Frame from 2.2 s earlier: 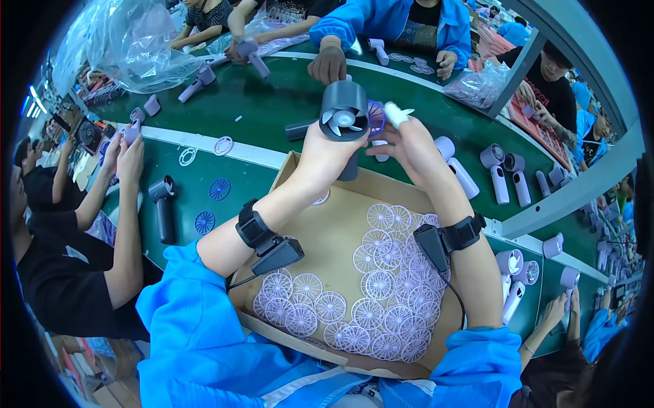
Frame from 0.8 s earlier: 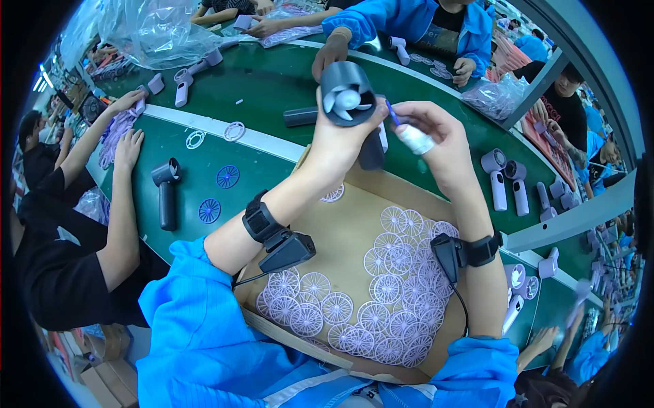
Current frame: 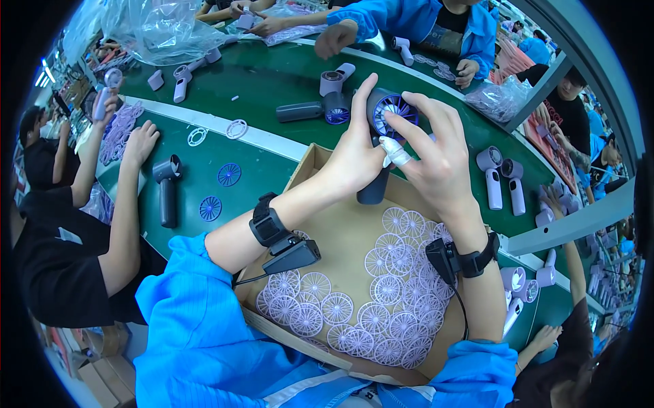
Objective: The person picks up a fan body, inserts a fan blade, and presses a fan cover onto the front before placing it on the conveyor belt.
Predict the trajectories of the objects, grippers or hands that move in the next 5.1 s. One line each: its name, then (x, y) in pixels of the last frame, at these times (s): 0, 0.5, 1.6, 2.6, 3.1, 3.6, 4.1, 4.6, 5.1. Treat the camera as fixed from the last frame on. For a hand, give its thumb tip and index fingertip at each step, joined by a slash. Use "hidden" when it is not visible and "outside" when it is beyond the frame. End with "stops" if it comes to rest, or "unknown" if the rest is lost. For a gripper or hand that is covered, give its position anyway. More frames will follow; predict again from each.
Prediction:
dark grey handheld fan: (380, 148) (385, 154) (399, 106) (401, 97) stops
dark grey handheld fan: (168, 188) (168, 188) (168, 188) (168, 188) (218, 155) (213, 150) (391, 108) (404, 90) (411, 86)
dark blue fan cover: (229, 174) (229, 174) (229, 174) (229, 174) (224, 175) (222, 180) (376, 127) (438, 108) (438, 104)
left hand: (394, 141)/(375, 76) (400, 148)/(390, 89) (364, 89)/(366, 78) (224, 172)/(227, 154) (226, 188)/(229, 161) (221, 182)/(216, 165) (370, 137)/(357, 124) (413, 102)/(385, 73) (422, 109)/(368, 43)
right hand: (394, 145)/(392, 114) (403, 137)/(397, 109) (411, 122)/(403, 110) (361, 190)/(355, 182) (362, 192)/(357, 184) (362, 194)/(353, 184) (382, 135)/(378, 121) (443, 108)/(440, 98) (435, 117)/(440, 95)

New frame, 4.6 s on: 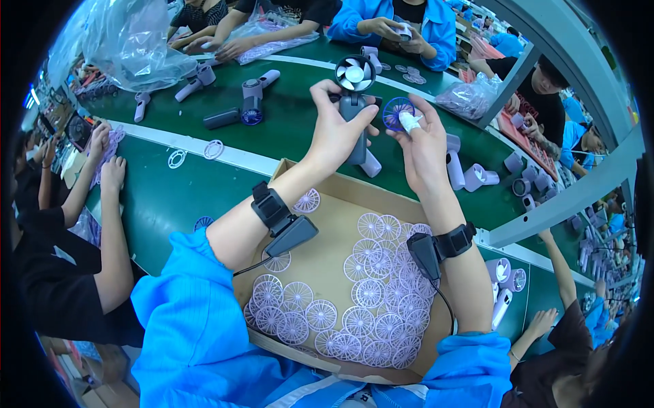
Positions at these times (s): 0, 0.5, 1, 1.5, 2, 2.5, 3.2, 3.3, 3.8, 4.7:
dark grey handheld fan: (355, 102) (347, 98) (355, 105) (371, 118) (370, 118) (373, 119) (376, 127) (371, 130) (353, 113) (289, 107)
dark blue fan cover: (399, 114) (393, 110) (403, 108) (392, 106) (390, 106) (391, 107) (391, 104) (386, 109) (359, 86) hidden
lilac handheld fan: (370, 163) (370, 163) (370, 163) (370, 163) (370, 163) (370, 163) (370, 163) (370, 163) (370, 163) (320, 75)
left hand: (375, 111)/(347, 86) (381, 117)/(326, 60) (378, 117)/(346, 68) (382, 132)/(378, 78) (384, 136)/(375, 82) (378, 141)/(378, 81) (383, 123)/(378, 84) (381, 116)/(377, 86) (364, 105)/(353, 85) (342, 75)/(315, 61)
right hand: (405, 113)/(402, 104) (396, 123)/(399, 101) (391, 125)/(404, 94) (385, 127)/(398, 98) (386, 129)/(396, 100) (386, 130)/(395, 102) (388, 118)/(389, 94) (389, 117)/(390, 94) (378, 122)/(385, 99) (330, 228)/(319, 212)

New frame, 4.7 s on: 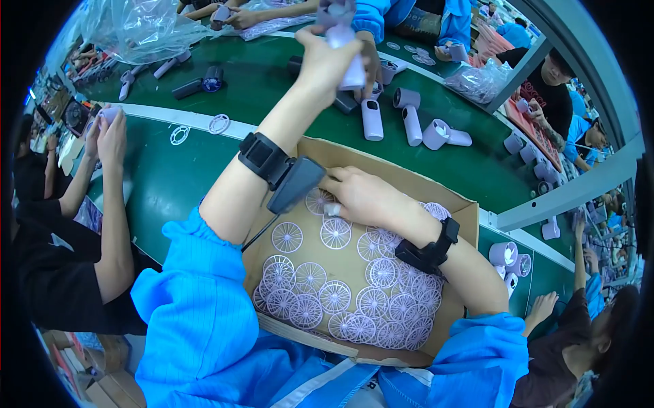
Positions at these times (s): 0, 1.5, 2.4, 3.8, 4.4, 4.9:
lilac handheld fan: (342, 43) (395, 67) (406, 95) (408, 93) (420, 97) (395, 111)
lilac fan cover: (321, 201) (421, 94) (419, 79) (420, 84) (418, 85) (394, 82)
left hand: (358, 47)/(329, 33) (412, 88)/(362, 20) (409, 108)/(392, 51) (417, 102)/(409, 58) (405, 85)/(409, 59) (397, 91)/(395, 79)
right hand: (341, 203)/(330, 187) (440, 93)/(416, 81) (413, 103)/(419, 75) (425, 87)/(426, 58) (437, 85)/(424, 64) (429, 92)/(420, 80)

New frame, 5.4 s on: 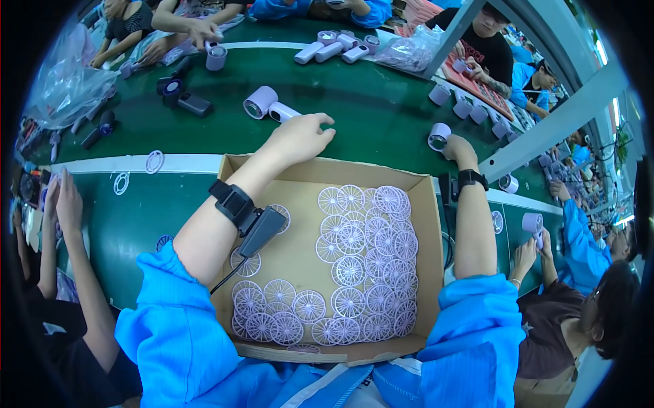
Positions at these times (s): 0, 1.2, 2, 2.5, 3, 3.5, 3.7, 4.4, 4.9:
lilac handheld fan: (274, 108) (229, 102) stops
lilac handheld fan: (445, 141) (269, 88) (297, 59) (299, 79) (324, 92) (326, 94) (325, 94) (364, 107) (304, 108)
lilac fan cover: hidden (301, 212) (350, 78) (339, 76) (346, 74) (344, 75) (344, 75) (352, 85) (295, 88)
lilac handheld fan: hidden (470, 135) (470, 135) (470, 135) (470, 135) (470, 135) (470, 135) (470, 135) (440, 132)
left hand: (331, 132)/(325, 123) (298, 85)/(256, 63) (335, 83)/(270, 23) (330, 90)/(285, 41) (345, 107)/(314, 48) (345, 110)/(316, 54) (347, 108)/(320, 48) (348, 92)/(343, 59) (323, 126)/(320, 112)
right hand: (445, 151)/(447, 146) (303, 205)/(290, 199) (358, 80)/(348, 65) (343, 96)/(336, 68) (342, 99)/(345, 70) (342, 101)/(343, 71) (344, 99)/(342, 72) (358, 79)/(352, 58) (432, 112)/(437, 106)

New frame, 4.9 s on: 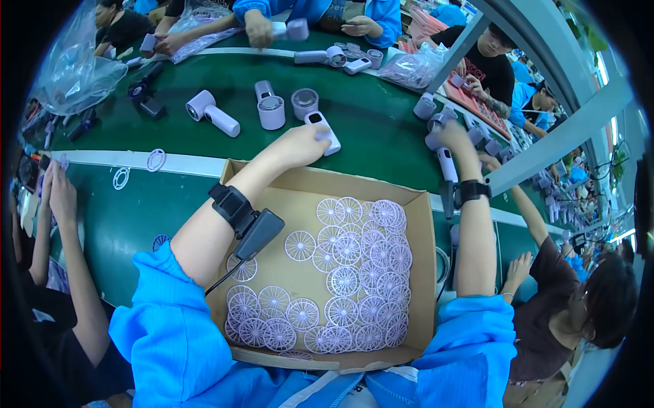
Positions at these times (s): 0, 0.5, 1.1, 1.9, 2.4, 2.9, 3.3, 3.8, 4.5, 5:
lilac handheld fan: (315, 119) (267, 95) stops
lilac fan cover: (305, 98) (246, 80) stops
lilac handheld fan: (442, 151) (398, 97) (320, 107) (311, 91) (308, 87) (312, 84) (323, 102) (323, 100) (325, 117) (331, 124)
lilac fan cover: hidden hidden (324, 236) (347, 107) (353, 98) (357, 92) (348, 92) (361, 90) (352, 94) (355, 94)
left hand: (329, 138)/(327, 123) (345, 116)/(347, 111) (347, 110)/(346, 105) (331, 94)/(304, 50) (345, 103)/(300, 40) (345, 101)/(294, 42) (343, 114)/(327, 61) (334, 89)/(327, 71) (310, 72)/(343, 128) (318, 75)/(349, 140)
right hand: (436, 131)/(441, 124) (401, 115)/(405, 94) (330, 231)/(316, 222) (347, 114)/(344, 98) (354, 112)/(361, 87) (355, 116)/(361, 83) (355, 120)/(355, 86) (356, 115)/(362, 82) (357, 121)/(356, 89) (357, 115)/(351, 90)

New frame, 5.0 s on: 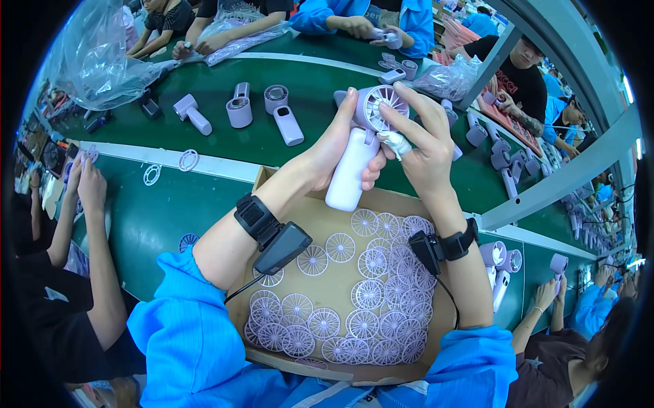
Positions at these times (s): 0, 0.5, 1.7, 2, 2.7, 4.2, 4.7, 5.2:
lilac handheld fan: (363, 143) (361, 141) (344, 108) (346, 109) (365, 137) (372, 146) (380, 155) (312, 117)
lilac fan cover: (386, 109) (384, 113) (389, 111) (394, 113) (383, 118) (385, 114) (402, 124) (302, 103)
lilac handheld fan: (461, 147) (461, 147) (461, 147) (461, 147) (461, 147) (461, 147) (461, 147) (376, 114)
left hand: (350, 87)/(380, 155) (349, 90)/(379, 156) (372, 119)/(319, 55) (376, 121)/(322, 55) (381, 136)/(354, 75) (395, 143)/(375, 83) (393, 128)/(386, 86) (340, 136)/(333, 114)
right hand: (388, 130)/(383, 105) (382, 128)/(384, 91) (384, 131)/(391, 103) (387, 133)/(391, 108) (379, 141)/(383, 109) (384, 125)/(389, 93) (413, 109)/(394, 96) (401, 127)/(403, 113)

